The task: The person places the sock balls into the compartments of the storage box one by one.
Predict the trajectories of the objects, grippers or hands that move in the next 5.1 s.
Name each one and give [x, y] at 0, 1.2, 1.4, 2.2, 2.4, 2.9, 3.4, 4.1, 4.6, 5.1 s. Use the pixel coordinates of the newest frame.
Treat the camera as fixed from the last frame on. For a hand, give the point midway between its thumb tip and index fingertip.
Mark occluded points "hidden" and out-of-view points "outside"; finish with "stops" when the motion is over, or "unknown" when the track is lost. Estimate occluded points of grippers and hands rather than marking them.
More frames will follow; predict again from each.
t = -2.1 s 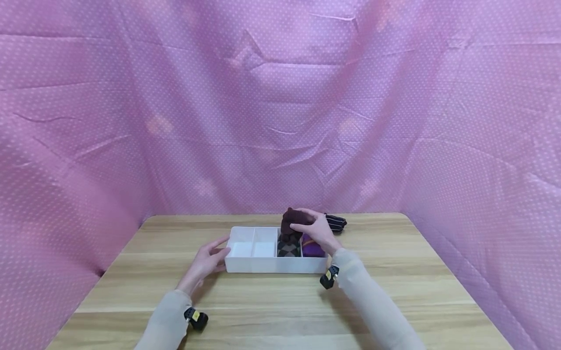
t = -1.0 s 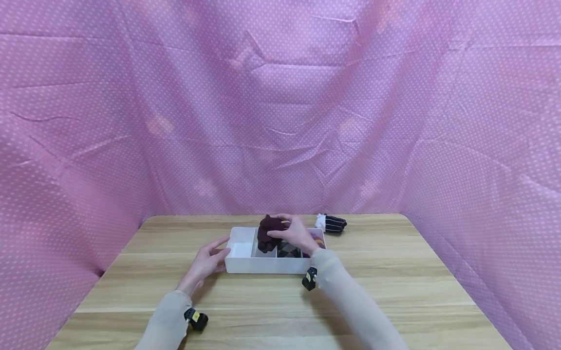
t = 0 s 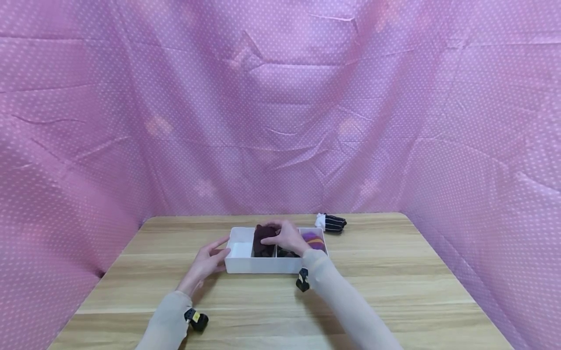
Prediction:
right hand: [258, 233] [269, 229] [271, 228] [292, 221] [298, 219] [319, 210] [334, 213] [331, 220] [327, 224] [325, 226]

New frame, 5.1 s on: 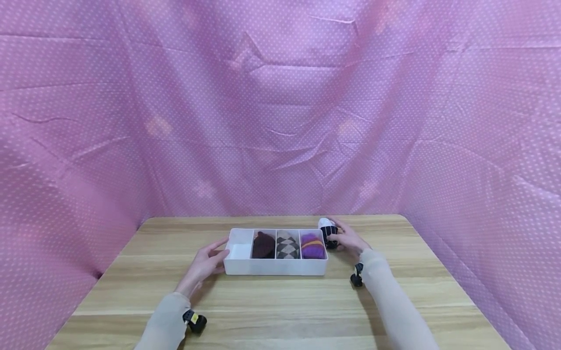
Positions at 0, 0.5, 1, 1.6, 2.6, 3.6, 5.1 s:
black and white striped sock ball: [329, 232] [328, 233] [327, 232] [331, 234] [330, 218] [302, 225] [258, 227]
right hand: [324, 227] [324, 234] [323, 232] [324, 229] [326, 213] [295, 218] [256, 225]

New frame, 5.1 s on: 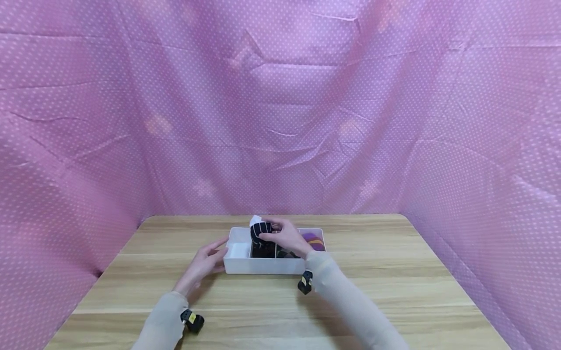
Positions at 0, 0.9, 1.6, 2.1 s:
black and white striped sock ball: [260, 230] [241, 238] [241, 245] [241, 249]
right hand: [257, 226] [237, 232] [236, 236] [237, 237]

